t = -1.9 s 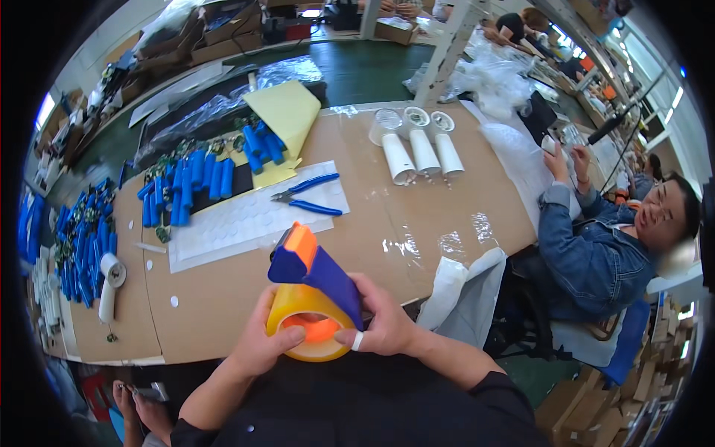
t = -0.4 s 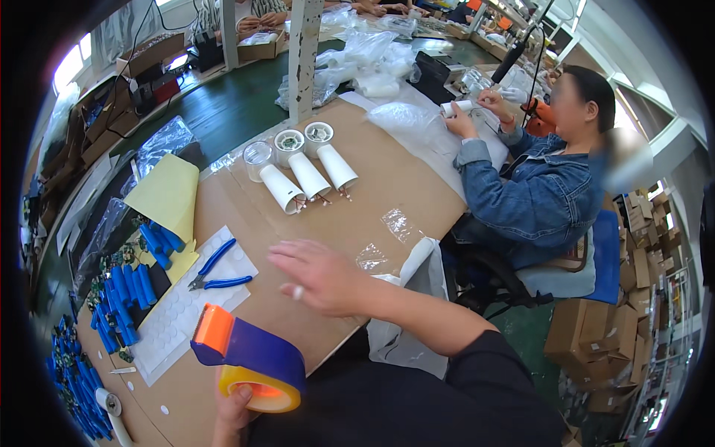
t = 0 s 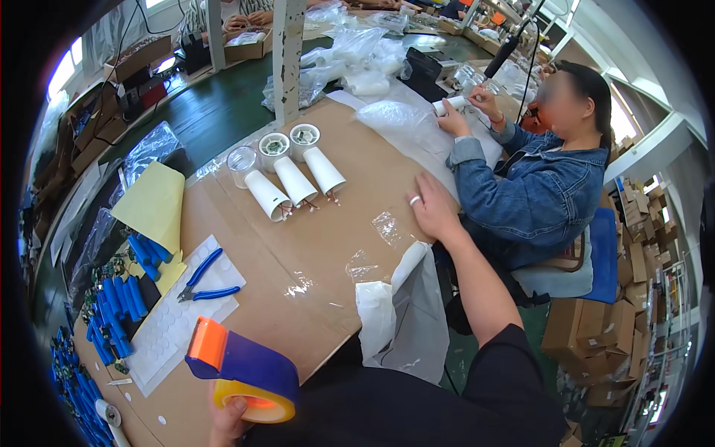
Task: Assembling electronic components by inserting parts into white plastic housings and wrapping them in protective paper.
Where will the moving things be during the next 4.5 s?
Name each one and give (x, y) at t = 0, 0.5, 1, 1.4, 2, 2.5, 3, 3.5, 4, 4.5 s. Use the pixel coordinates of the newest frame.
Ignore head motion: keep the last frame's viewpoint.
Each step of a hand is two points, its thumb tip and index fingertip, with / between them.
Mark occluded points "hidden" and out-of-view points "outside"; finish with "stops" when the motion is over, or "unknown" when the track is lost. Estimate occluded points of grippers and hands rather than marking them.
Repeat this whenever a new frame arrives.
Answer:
blue and orange tape dispenser with tape roll: (246, 374) (245, 367) (264, 369) (191, 402) hidden hidden hidden hidden hidden hidden
left hand: (242, 402)/(234, 364) (236, 400)/(232, 368) (260, 392)/(247, 354) (178, 417)/(187, 388) unknown
right hand: (412, 191)/(419, 174) (437, 165)/(439, 151) (360, 260)/(349, 244) (258, 362)/(248, 357) (256, 350)/(253, 350) (258, 352)/(254, 351) (259, 346)/(255, 345) (250, 356)/(249, 350) (252, 356)/(249, 355) (270, 363)/(262, 362)

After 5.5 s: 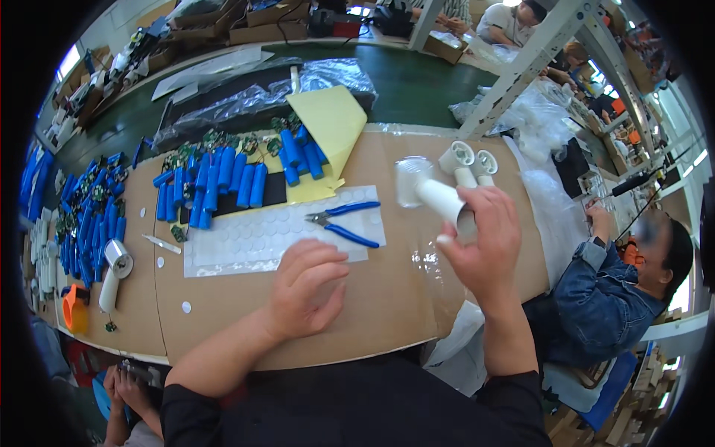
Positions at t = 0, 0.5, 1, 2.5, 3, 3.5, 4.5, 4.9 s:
white plastic housing with wires: (439, 199) (342, 302) (346, 305) (315, 313) (303, 306) (304, 309) (327, 292) (315, 261)
left hand: (342, 285)/(345, 271) (352, 315)/(346, 278) (328, 330)/(324, 259) (296, 290)/(306, 280) (290, 284)/(298, 273) (282, 286)/(298, 275) (350, 302)/(340, 255) (340, 272)/(318, 219)
right hand: (450, 224)/(463, 191) (335, 312)/(359, 257) (339, 317)/(334, 275) (309, 328)/(300, 293) (319, 308)/(313, 276) (316, 292)/(323, 285) (347, 271)/(357, 259) (339, 222)/(324, 192)

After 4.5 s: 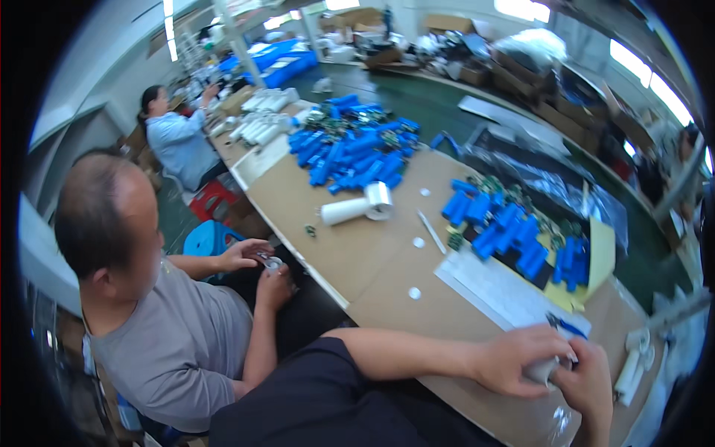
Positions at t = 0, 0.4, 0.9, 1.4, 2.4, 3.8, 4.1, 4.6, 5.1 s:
white plastic housing with wires: (542, 370) (555, 346) (552, 355) (561, 360) (533, 353) (530, 342) (529, 348) (523, 369) (519, 341)
left hand: (542, 386)/(570, 353) (551, 363)/(573, 321) (545, 372)/(571, 335) (554, 380)/(577, 333) (519, 391)/(558, 315) (522, 368)/(540, 323) (521, 372)/(545, 330) (527, 345)/(543, 343) (516, 321)/(544, 307)
right hand: (553, 365)/(561, 362) (583, 333)/(580, 306) (573, 333)/(576, 307) (579, 345)/(585, 312) (553, 342)/(560, 336) (531, 349)/(555, 329) (544, 342)/(552, 331) (535, 344)/(539, 334) (500, 355)/(541, 314)

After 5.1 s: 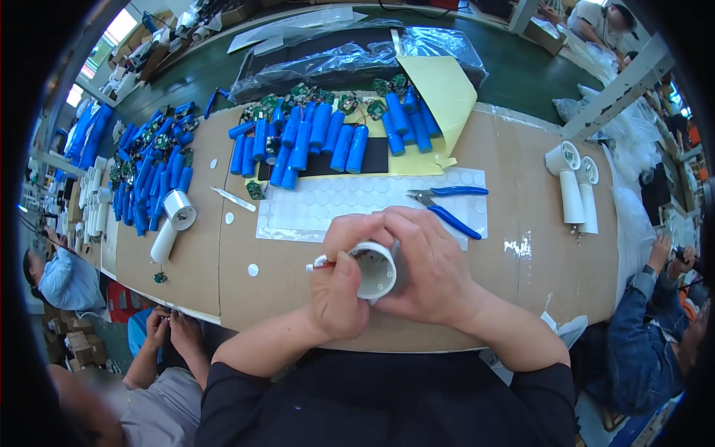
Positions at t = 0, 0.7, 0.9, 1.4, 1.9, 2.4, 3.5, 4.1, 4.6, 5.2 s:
white plastic housing with wires: (370, 269) (375, 289) (365, 289) (332, 244) (340, 253) (345, 257) (364, 302) (379, 311) (370, 302) (357, 287)
yellow backing sheet with black foam pads: (436, 114) (436, 114) (436, 114) (436, 103) (436, 104) (445, 109) (443, 153) stops
small black foam pad: hidden hidden hidden hidden hidden hidden (369, 285) (367, 289) (364, 292) (348, 279)
left hand: (334, 257)/(371, 212) (342, 272)/(399, 262) (322, 266)/(383, 264) (300, 213)/(352, 216) (314, 220)/(364, 229) (324, 226)/(370, 234) (364, 272)/(394, 267) (386, 292)/(408, 278) (364, 284)/(393, 273) (338, 263)/(377, 259)
right hand: (374, 285)/(381, 219) (371, 288)/(371, 247) (370, 288)/(371, 247) (397, 171)/(396, 167) (401, 176)/(398, 169) (417, 146)/(413, 141) (387, 302)/(380, 288) (406, 310)/(404, 307) (405, 318)/(398, 301) (389, 312)/(378, 284)

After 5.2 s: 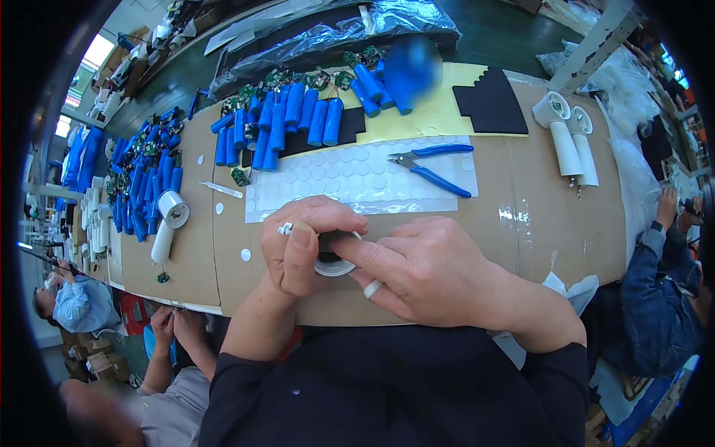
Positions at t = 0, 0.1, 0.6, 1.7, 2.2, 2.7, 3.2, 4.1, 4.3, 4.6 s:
white plastic housing with wires: (334, 254) (334, 254) (348, 277) (361, 271) (369, 269) (357, 280) (359, 283) (327, 258) (328, 250) (331, 248)
small black foam pad: (327, 248) (328, 249) hidden hidden hidden (353, 274) (342, 270) (323, 263) (325, 257) (328, 256)
left hand: (309, 229)/(354, 224) (309, 228)/(355, 225) (345, 253)/(379, 240) (353, 254)/(383, 239) (362, 253)/(391, 239) (350, 263)/(385, 247) (351, 262)/(384, 248) (295, 236)/(334, 231) (300, 228)/(338, 225) (298, 221)/(338, 222)
right hand: (374, 280)/(358, 250) (374, 281)/(360, 254) (381, 280)/(387, 278) (381, 287)/(379, 281) (390, 283)/(398, 283) (395, 299)/(390, 283) (369, 296)/(367, 280) (388, 112)/(389, 102) (392, 106)/(394, 87) (412, 119)/(408, 103)

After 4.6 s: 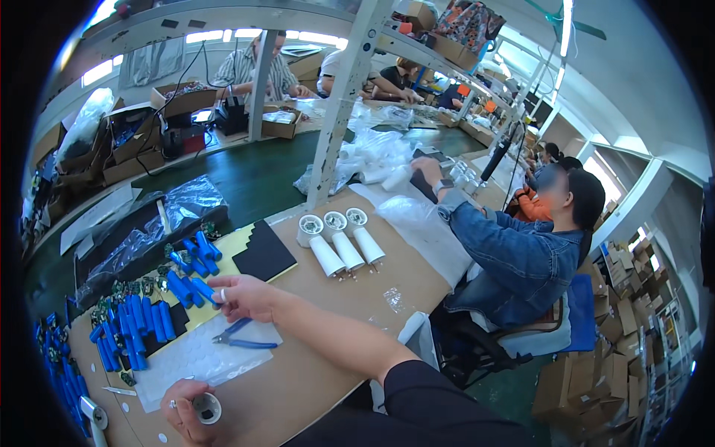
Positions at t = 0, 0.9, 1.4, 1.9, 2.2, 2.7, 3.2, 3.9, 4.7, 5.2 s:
white plastic housing with wires: (206, 408) (206, 414) (202, 410) (196, 408) (196, 408) (204, 412) (198, 403) stops
blue battery with green circuit board: (206, 291) (242, 325) (225, 350) (207, 377) (211, 387) (197, 401) (205, 396) (208, 397) stops
left hand: (177, 397)/(200, 390) (180, 408)/(206, 394) (181, 407)/(205, 390) (166, 408)/(197, 388) (168, 407)/(196, 386) (187, 409)/(200, 384) (190, 410)/(195, 385) (169, 403)/(180, 379) (172, 406)/(175, 381) (179, 407)/(182, 382)
right hand: (214, 297)/(209, 283) (238, 326)/(224, 310) (247, 360)/(231, 335) (250, 384)/(230, 361) (241, 387)/(225, 365) (227, 413)/(215, 395) (224, 413)/(210, 395) (218, 414)/(217, 401) stops

